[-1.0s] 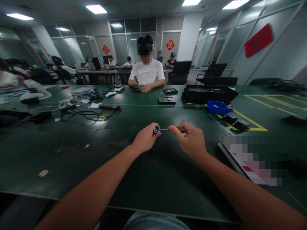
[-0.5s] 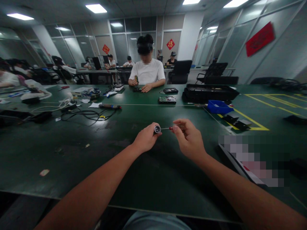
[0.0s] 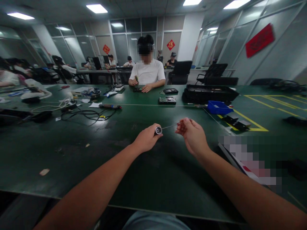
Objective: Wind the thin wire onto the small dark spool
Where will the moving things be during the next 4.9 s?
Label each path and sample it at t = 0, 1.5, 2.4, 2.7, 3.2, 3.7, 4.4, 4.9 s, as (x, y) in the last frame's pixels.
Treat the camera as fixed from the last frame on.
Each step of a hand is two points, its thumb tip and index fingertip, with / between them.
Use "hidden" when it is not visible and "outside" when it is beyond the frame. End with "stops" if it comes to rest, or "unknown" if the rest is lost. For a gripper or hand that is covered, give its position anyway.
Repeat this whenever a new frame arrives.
thin metal tool with red handle: (176, 125) (175, 127) (171, 129) (171, 130) (177, 125) (178, 127) (175, 132) (173, 136)
small dark insert piece: hidden hidden hidden hidden (161, 145) (161, 145) (162, 144) (163, 135)
right hand: (184, 117)/(181, 121) (184, 117)/(180, 122) (172, 128)/(172, 128) (175, 126)/(172, 125) (185, 116)/(182, 121) (181, 121)/(177, 121) (163, 146)/(161, 145) (164, 135)/(162, 132)

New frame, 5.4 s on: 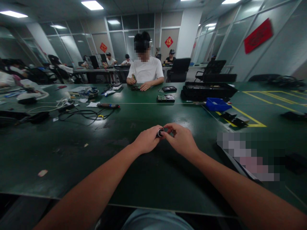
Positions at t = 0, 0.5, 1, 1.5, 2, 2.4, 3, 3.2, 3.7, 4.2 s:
dark cylindrical spool with silver rim: (160, 133) (161, 134) (160, 134) (160, 133) (160, 134) (161, 134) (156, 128) stops
thin metal tool with red handle: (172, 132) (171, 135) (170, 135) (172, 133) (172, 133) (172, 132) (172, 130) (171, 125) stops
left hand: (162, 136)/(163, 133) (161, 137)/(164, 132) (162, 137)/(163, 133) (163, 137)/(164, 131) (161, 136)/(165, 130) (162, 137)/(166, 130) (160, 132)/(160, 127) stops
right hand: (163, 132)/(163, 129) (163, 134)/(164, 136) (165, 134)/(164, 135) (164, 132)/(165, 132) (163, 133)/(167, 132) (164, 132)/(167, 130) (176, 121)/(172, 121) (176, 122)/(173, 119) (174, 122)/(172, 119) (176, 121)/(173, 121)

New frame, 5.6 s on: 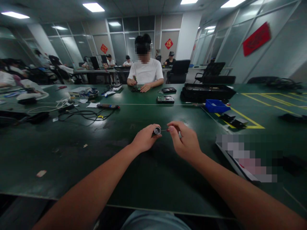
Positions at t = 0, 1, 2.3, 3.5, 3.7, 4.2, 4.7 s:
thin metal tool with red handle: (167, 130) (169, 127) (168, 128) (169, 127) (171, 126) (172, 126) (168, 129)
right hand: (170, 128)/(168, 126) (171, 124)/(170, 126) (171, 126)/(169, 126) (173, 124)/(170, 124) (176, 120)/(172, 123) (179, 119)/(174, 122) (169, 124)/(174, 130)

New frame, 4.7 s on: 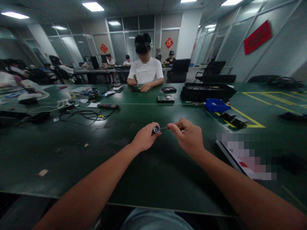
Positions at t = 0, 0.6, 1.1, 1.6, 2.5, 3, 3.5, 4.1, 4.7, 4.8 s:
thin metal tool with red handle: (168, 128) (169, 125) (172, 124) (166, 130) hidden hidden (170, 132) (170, 134) stops
small dark insert piece: hidden hidden hidden hidden (173, 136) (170, 136) (163, 131) hidden hidden hidden
right hand: (169, 123)/(174, 129) (174, 120)/(171, 122) (179, 118)/(174, 121) (167, 128)/(166, 128) (175, 125)/(171, 124) (170, 137)/(170, 136) (163, 133)/(163, 132) (162, 136)/(160, 134) stops

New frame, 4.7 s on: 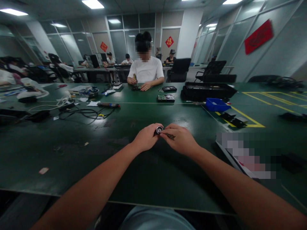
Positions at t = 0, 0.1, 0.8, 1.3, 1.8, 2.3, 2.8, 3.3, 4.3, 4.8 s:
thin metal tool with red handle: (170, 136) (170, 136) (168, 126) (170, 124) (169, 124) (167, 127) (165, 128) (167, 128) (169, 124) (168, 126)
left hand: (162, 134)/(164, 130) (161, 134)/(164, 130) (161, 133)/(162, 127) (159, 132)/(159, 128) stops
right hand: (163, 135)/(159, 134) (163, 135)/(159, 134) (169, 127)/(163, 127) (176, 121)/(173, 117) (175, 121)/(171, 120) (169, 123)/(178, 132) (166, 129)/(170, 129) (169, 128)/(167, 121) (172, 120)/(170, 121) (170, 122)/(173, 128)

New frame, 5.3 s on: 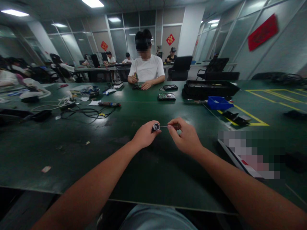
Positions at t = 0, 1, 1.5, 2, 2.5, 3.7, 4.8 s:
right hand: (169, 127)/(169, 126) (178, 117)/(175, 119) (171, 125)/(170, 125) (177, 117)/(174, 119) (177, 118)/(174, 119) (169, 126)/(170, 121) (179, 116)/(175, 119)

